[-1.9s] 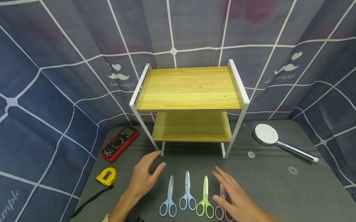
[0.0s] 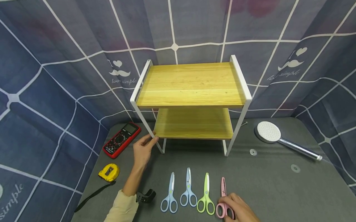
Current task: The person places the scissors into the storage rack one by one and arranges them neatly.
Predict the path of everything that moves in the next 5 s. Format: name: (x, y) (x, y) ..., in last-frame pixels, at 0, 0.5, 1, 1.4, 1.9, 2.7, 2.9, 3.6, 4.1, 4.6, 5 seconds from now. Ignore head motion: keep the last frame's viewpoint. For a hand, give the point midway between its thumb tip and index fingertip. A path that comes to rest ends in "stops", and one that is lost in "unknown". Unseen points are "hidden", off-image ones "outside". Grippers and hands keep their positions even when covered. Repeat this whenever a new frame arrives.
pink scissors: (224, 199) (215, 184) (202, 165) (183, 131) (165, 95) (153, 91) stops
right hand: (222, 214) (213, 199) (200, 179) (179, 144) (160, 105) (148, 96) (147, 96) (145, 100) (146, 99) (152, 108) (172, 138)

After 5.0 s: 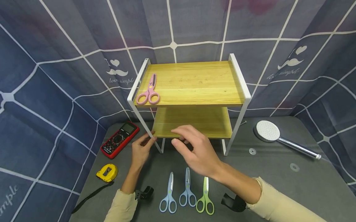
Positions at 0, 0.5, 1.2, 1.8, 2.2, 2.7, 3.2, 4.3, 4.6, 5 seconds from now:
green scissors: (205, 195) (205, 195) (206, 194) (206, 193) (206, 193) (208, 194) (210, 193) (197, 148) (185, 125) (174, 108)
right hand: (170, 138) (192, 167) (203, 205) (203, 209) (203, 211) (205, 209) (207, 206) (195, 163) (183, 138) (171, 120)

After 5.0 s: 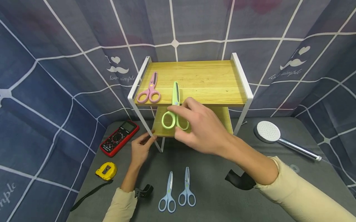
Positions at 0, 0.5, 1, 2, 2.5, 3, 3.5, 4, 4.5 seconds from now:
green scissors: (176, 107) (174, 101) (173, 93) (173, 89) stops
right hand: (172, 119) (170, 110) (172, 100) (175, 95) (177, 95) (180, 134) (179, 177) (181, 198) (184, 208)

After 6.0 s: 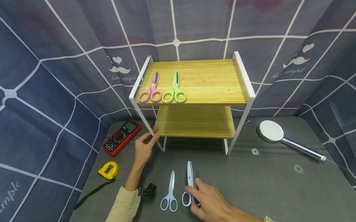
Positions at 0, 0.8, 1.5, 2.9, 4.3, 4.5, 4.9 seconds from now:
light blue scissors with dark blade marking: (190, 186) (188, 159) (194, 102) (198, 89) stops
right hand: (187, 199) (185, 174) (190, 115) (200, 95) (193, 115) (181, 134) (165, 171)

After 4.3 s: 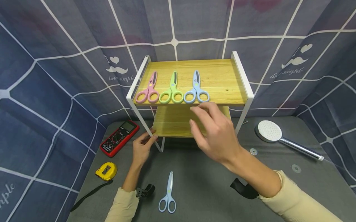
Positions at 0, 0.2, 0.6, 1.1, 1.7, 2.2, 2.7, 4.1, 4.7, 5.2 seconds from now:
light blue scissors: (169, 193) (169, 193) (169, 193) (169, 192) (170, 192) (170, 192) (172, 185) (228, 117) (227, 97) (223, 91)
right hand: (191, 115) (178, 135) (163, 172) (164, 207) (163, 210) (164, 208) (166, 197) (229, 130) (233, 104) (229, 98)

